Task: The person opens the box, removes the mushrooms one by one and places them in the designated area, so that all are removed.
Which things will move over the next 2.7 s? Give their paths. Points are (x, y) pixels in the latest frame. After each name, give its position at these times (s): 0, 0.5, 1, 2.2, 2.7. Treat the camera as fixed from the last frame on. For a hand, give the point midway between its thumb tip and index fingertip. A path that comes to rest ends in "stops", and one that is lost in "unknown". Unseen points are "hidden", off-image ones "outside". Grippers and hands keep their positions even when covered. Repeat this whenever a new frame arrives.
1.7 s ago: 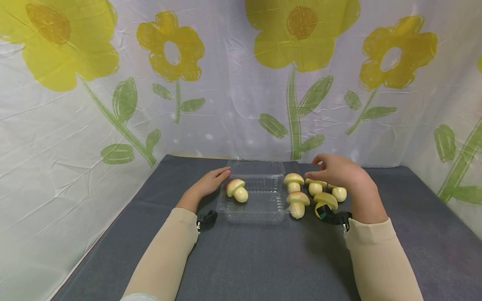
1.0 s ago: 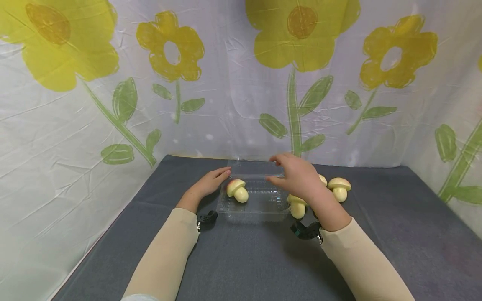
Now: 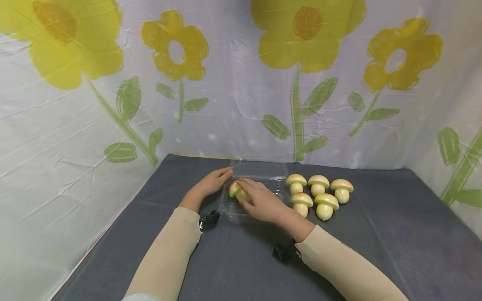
cream toy mushroom with reddish cap: (239, 191) (239, 203) (243, 199) (272, 179) (289, 179)
right hand: (234, 191) (234, 198) (236, 195) (265, 175) (280, 175)

